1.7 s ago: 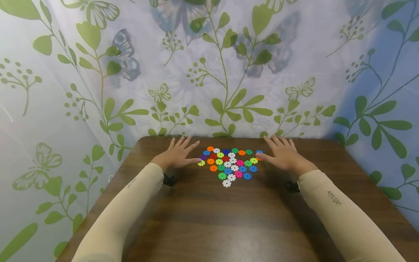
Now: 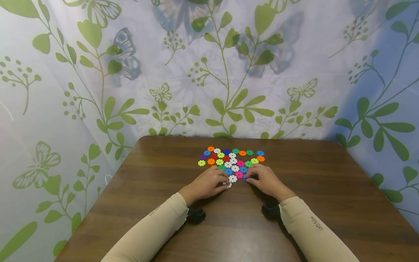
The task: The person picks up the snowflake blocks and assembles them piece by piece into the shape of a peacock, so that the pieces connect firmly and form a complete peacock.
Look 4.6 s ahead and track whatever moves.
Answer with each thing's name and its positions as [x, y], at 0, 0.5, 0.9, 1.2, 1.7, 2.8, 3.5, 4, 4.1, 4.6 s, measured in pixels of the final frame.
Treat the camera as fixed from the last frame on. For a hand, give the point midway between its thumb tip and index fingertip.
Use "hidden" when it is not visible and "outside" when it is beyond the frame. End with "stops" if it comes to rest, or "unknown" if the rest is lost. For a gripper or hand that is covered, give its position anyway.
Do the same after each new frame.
white snowflake block: [228, 185] [227, 187] [226, 185] [227, 176] [227, 174] [224, 172] [219, 167] [221, 170] [221, 170] [223, 173]
blue snowflake block: [246, 177] [246, 180] [248, 178] [239, 175] [232, 175] [231, 173] [226, 171] [227, 173] stops
left hand: [232, 188] [234, 189] [232, 187] [232, 179] [231, 175] [229, 173] [223, 167] [225, 171] [225, 172] [227, 174]
right hand: [249, 181] [248, 181] [248, 178] [242, 173] [238, 173] [238, 171] [237, 185] [239, 185] [238, 181] [237, 174]

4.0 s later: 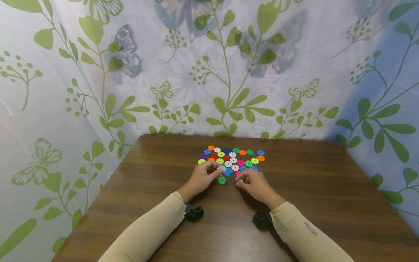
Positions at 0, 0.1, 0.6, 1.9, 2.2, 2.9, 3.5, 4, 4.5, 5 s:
white snowflake block: [238, 182] [236, 181] [234, 173] [232, 175] [231, 173] [228, 169] [228, 169] [228, 170] [228, 171] [230, 177]
pink snowflake block: [238, 174] hidden hidden hidden hidden [240, 174] [243, 177] [246, 179] [245, 172] [237, 174]
right hand: [239, 184] [238, 181] [238, 173] [235, 175] [238, 171] [244, 177] [244, 181] [244, 182] [244, 174] [238, 175]

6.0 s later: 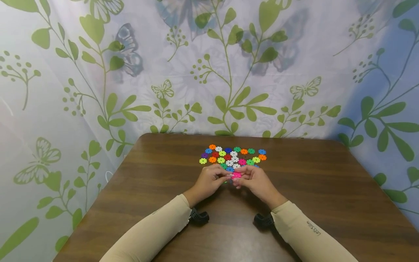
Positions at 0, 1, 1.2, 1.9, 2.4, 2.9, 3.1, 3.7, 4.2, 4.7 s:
pink snowflake block: [236, 175] [230, 168] [231, 170] [232, 173] [232, 177] [234, 180] [234, 180] [234, 178] stops
blue snowflake block: hidden [244, 171] [245, 173] [245, 172] [236, 173] [235, 175] [234, 176] [234, 175] [233, 171] [232, 170]
left hand: [234, 176] [228, 169] [229, 170] [230, 172] [232, 175] [234, 177] [234, 177] [234, 174] [231, 172] [230, 172]
right hand: [237, 176] [249, 176] [249, 178] [244, 173] [239, 175] [238, 177] [238, 178] [237, 177] [248, 163] [256, 170]

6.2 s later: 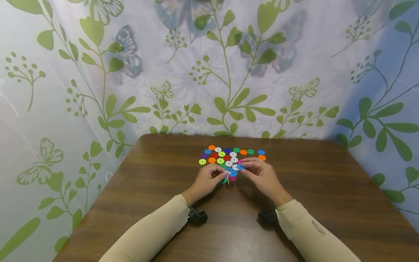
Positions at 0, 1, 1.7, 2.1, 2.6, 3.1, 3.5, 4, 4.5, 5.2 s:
white snowflake block: [228, 180] [227, 181] hidden hidden hidden hidden hidden hidden hidden [228, 166]
pink snowflake block: [232, 179] [232, 181] [231, 183] [233, 173] [221, 159] [220, 162] [222, 162] [223, 163] stops
blue snowflake block: [232, 173] [232, 178] [231, 179] [225, 169] [217, 157] [216, 162] [218, 161] [218, 161] [218, 162] [218, 165]
blue snowflake block: [240, 167] [235, 175] [234, 178] [230, 168] [214, 159] [213, 162] [214, 162] [214, 163] [214, 164] [214, 166]
green snowflake block: [223, 181] [223, 181] [223, 181] [223, 181] [223, 180] [227, 193] [225, 196] [230, 194] [234, 173] [233, 173]
left hand: [231, 174] [232, 178] [232, 179] [228, 170] [219, 163] [220, 165] [221, 167] [222, 167] [223, 167] [225, 168]
right hand: [244, 169] [238, 178] [235, 180] [240, 165] [228, 188] [231, 192] [227, 197] [232, 194] [239, 174] [238, 174]

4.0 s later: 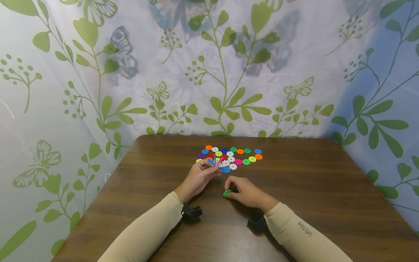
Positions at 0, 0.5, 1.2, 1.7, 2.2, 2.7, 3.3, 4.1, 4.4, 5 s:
white snowflake block: hidden hidden [225, 165] [225, 165] [227, 166] [230, 169] [229, 168] [229, 168] [230, 171] [229, 173]
pink snowflake block: [219, 162] [219, 162] [219, 165] [219, 166] [223, 165] [226, 167] [225, 167] [225, 166] [226, 168] [224, 170]
blue snowflake block: [215, 161] [214, 161] [214, 165] [214, 165] [217, 165] [220, 167] [219, 167] [219, 166] [220, 169] [219, 171]
blue snowflake block: [211, 162] [210, 164] [211, 166] [211, 166] [213, 166] [217, 168] [216, 168] [216, 167] [216, 169] [215, 171]
green snowflake block: [227, 193] [231, 172] [230, 172] [229, 172] [230, 174] [234, 176] [232, 176] [232, 176] [233, 179] [233, 180]
blue snowflake block: [258, 151] [258, 151] [258, 151] [258, 151] [258, 151] [257, 151] [256, 152] [244, 164] [237, 170] [235, 171]
left hand: [218, 167] [220, 167] [222, 168] [221, 169] [222, 170] [225, 173] [223, 174] [224, 168] [227, 172] [228, 173]
right hand: [229, 193] [235, 173] [234, 174] [233, 174] [247, 164] [261, 148] [260, 152] [247, 163] [241, 170] [239, 169]

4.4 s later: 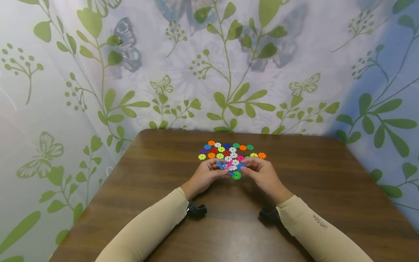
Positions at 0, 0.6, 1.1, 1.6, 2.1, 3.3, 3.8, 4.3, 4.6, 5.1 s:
orange snowflake block: [262, 155] [262, 155] [262, 155] [262, 155] [262, 155] [253, 153] [238, 160] [235, 162] stops
right hand: [244, 167] [242, 166] [241, 168] [241, 166] [261, 153] [255, 153] [240, 158] [238, 161] stops

